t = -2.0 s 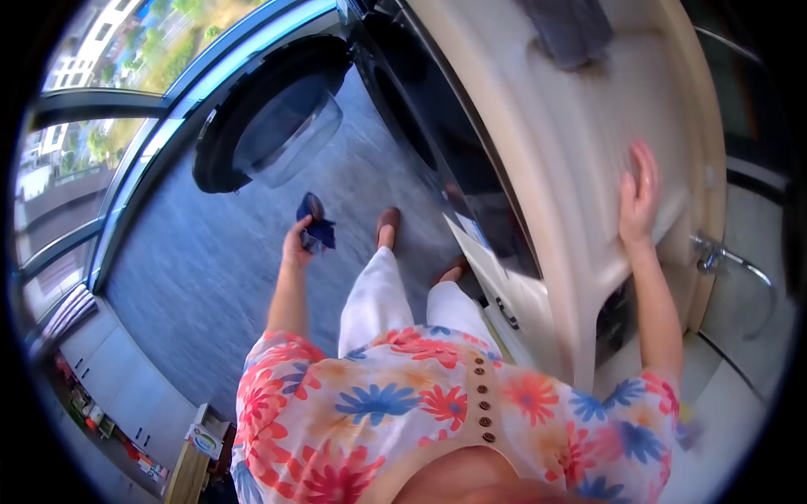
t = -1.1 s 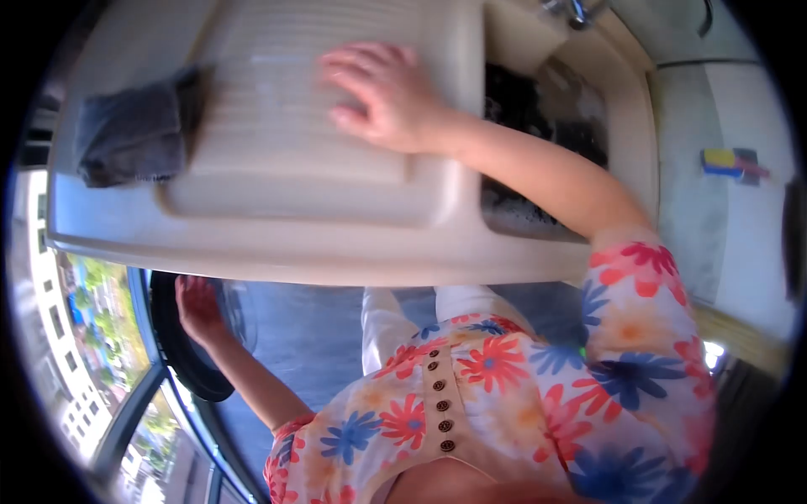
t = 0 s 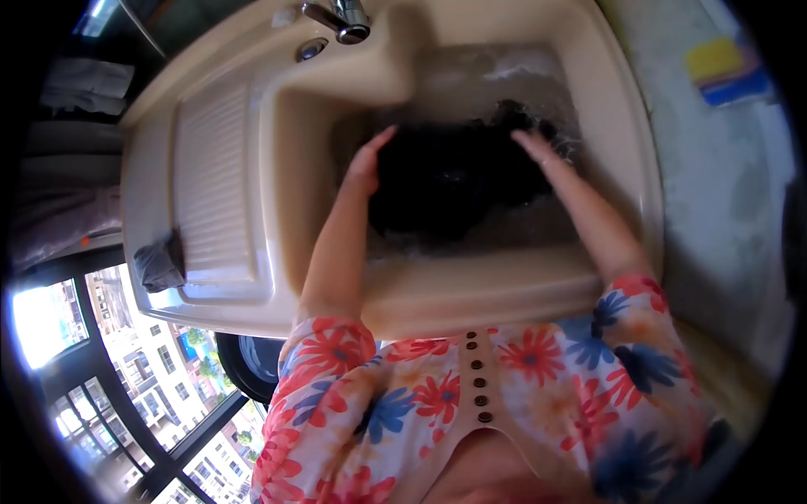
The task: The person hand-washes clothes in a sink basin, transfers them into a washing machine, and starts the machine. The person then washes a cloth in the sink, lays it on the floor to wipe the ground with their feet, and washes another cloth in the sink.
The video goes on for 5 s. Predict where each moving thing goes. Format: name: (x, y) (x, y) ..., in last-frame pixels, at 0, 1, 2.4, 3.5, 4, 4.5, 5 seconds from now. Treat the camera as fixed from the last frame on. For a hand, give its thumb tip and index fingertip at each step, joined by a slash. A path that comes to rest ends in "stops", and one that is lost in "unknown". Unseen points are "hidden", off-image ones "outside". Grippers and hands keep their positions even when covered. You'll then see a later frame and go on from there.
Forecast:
black garment: (451, 174) (489, 133) (482, 152) (547, 132) (509, 134) (494, 138) (503, 141)
left hand: (393, 126)/(406, 129) (471, 195)/(452, 140) (442, 148)/(433, 146) (444, 154)/(426, 135) (415, 131)/(401, 99) (445, 180)/(429, 173) (449, 101)/(468, 118)
right hand: (511, 130)/(510, 124) (519, 170)/(524, 130) (508, 170)/(503, 137) (646, 21)/outside (591, 100)/(585, 75) (544, 162)/(542, 157) (527, 103)/(525, 108)

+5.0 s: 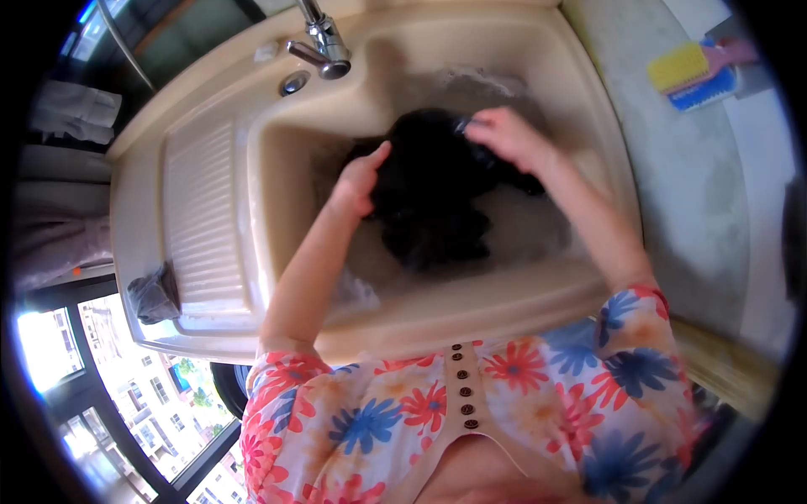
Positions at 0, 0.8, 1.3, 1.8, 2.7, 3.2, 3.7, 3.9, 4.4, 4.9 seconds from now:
black garment: (431, 183) (449, 214) (437, 208) (367, 191) (426, 183) (410, 191) (376, 203) (393, 212) (440, 140) (373, 274)
left hand: (391, 139)/(410, 153) (423, 180)/(417, 176) (424, 198)/(419, 183) (396, 204)/(345, 107) (378, 211)/(373, 196) (363, 188)/(353, 168) (406, 48)/(440, 9) (400, 174)/(393, 134) (350, 208)/(356, 194) (355, 174)/(419, 183)
right hand: (466, 133)/(465, 137) (451, 192)/(444, 161) (464, 197)/(454, 170) unknown

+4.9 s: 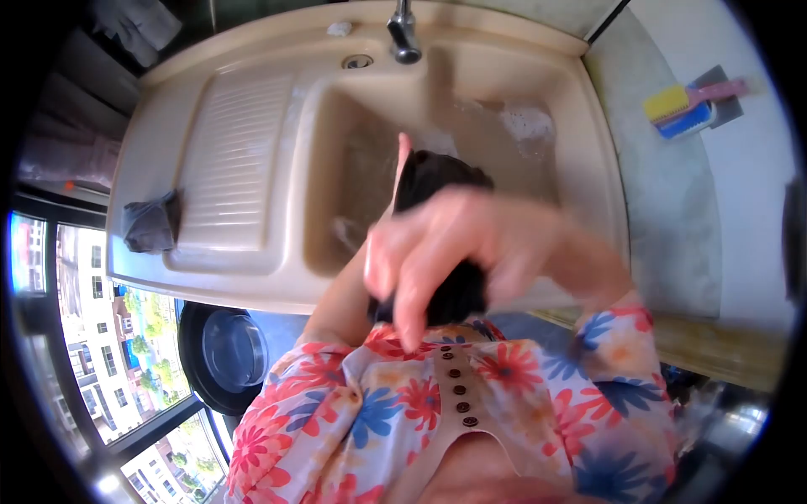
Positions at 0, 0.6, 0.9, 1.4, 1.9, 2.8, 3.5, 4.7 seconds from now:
black garment: (435, 189) (487, 140) (498, 139) (470, 179) (503, 138) (471, 175) (456, 209) (456, 173)
left hand: (407, 136)/(459, 154) (467, 133)/(479, 124) (465, 153)/(487, 145) (489, 213)/(465, 199) (464, 144)/(503, 141) (455, 205)/(464, 186) (426, 240)/(453, 203) (482, 237)/(508, 210)
right hand: (453, 318)/(422, 327) (485, 125)/(472, 119) (507, 132)/(491, 124) (468, 141)/(461, 140) (524, 109)/(509, 90) (530, 128)/(476, 131) (520, 166)/(476, 176) (427, 146)/(428, 154)

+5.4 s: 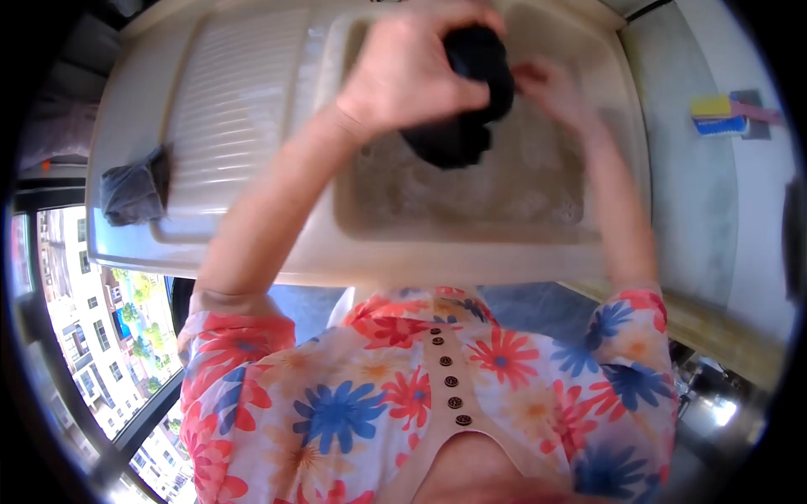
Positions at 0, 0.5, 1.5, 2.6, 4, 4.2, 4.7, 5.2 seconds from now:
black garment: (464, 107) (446, 141) (261, 351) hidden hidden hidden hidden hidden
round washing machine door: (184, 309) (184, 309) (184, 309) (193, 358) (232, 291) (245, 311) stops
left hand: (478, 82)/(495, 32) (391, 58)/outside (253, 366)/(259, 356) (204, 359)/(192, 363) (281, 272)/(278, 272) (302, 295)/(267, 289) (329, 297)/(300, 279) (326, 292)/(300, 275)
right hand: (513, 78)/(509, 61) (468, 105)/(443, 68) (281, 285)/(261, 238) (277, 275)/(252, 239) (273, 282)/(260, 232) (272, 284)/(260, 230) (273, 286)/(259, 234) (271, 290)/(262, 239)

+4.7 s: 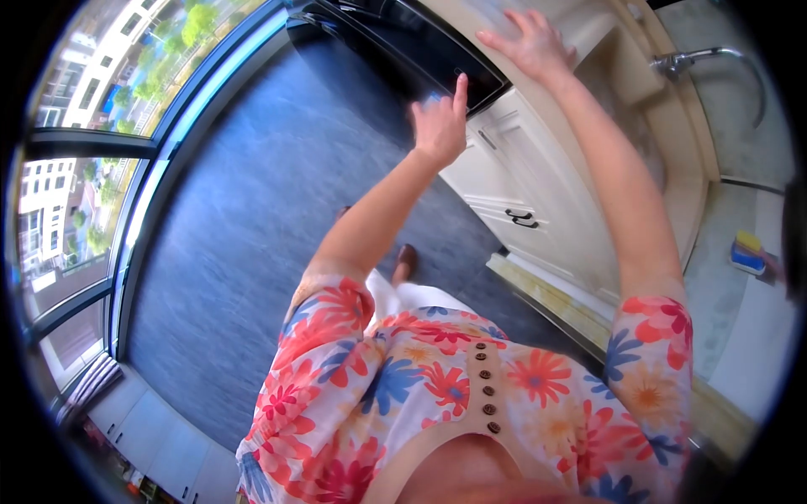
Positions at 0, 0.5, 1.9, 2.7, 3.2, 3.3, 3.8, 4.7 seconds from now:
grey cloth: outside outside outside outside outside outside outside (653, 72)
left hand: (456, 121)/(459, 80) (451, 118)/(460, 79) (444, 121)/(455, 77) (431, 96)/(434, 47) (431, 97)/(435, 47) (430, 98)/(435, 47) (399, 12)/outside (653, 48)/(643, 54)
right hand: (483, 42)/(512, 12) (482, 40)/(512, 16) (480, 41)/(510, 11) (480, 41)/(510, 10) (480, 40)/(511, 8) (480, 39)/(511, 9) (483, 39)/(513, 13) (652, 88)/(636, 81)

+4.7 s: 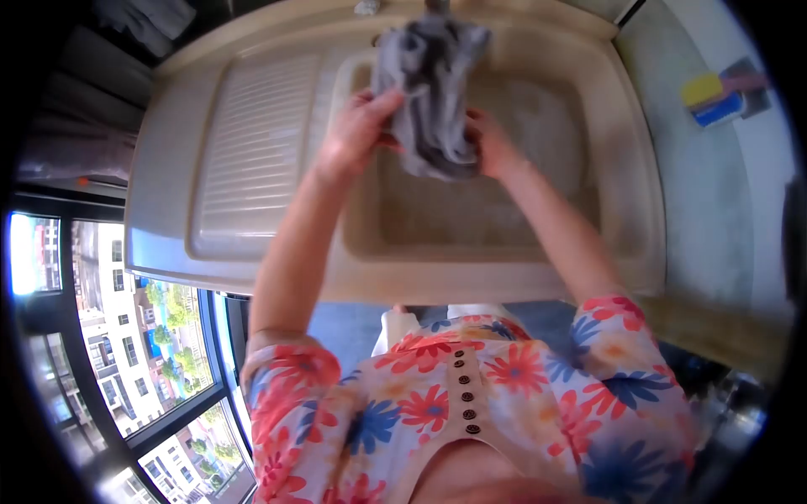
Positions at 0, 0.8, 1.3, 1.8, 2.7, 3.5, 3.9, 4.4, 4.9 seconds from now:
grey cloth: (431, 98) (459, 142) (472, 133) (434, 151) (477, 157) (464, 153) (469, 107) (492, 112) (505, 110)
left hand: (391, 94)/(401, 102) (436, 119)/(450, 131) (454, 122)/(448, 130) (422, 132)/(436, 139) (413, 167)/(410, 145) (422, 111)/(451, 116) (448, 95)/(471, 83) (511, 117)/(505, 116) (511, 110)/(519, 115)
right hand: (452, 111)/(439, 111) (467, 149)/(467, 145) (497, 118)/(506, 118) (428, 144)/(439, 132) (480, 175)/(477, 159) (501, 182)/(472, 160) (482, 106)/(453, 98) (478, 81)/(473, 90) (520, 80)/(491, 64)

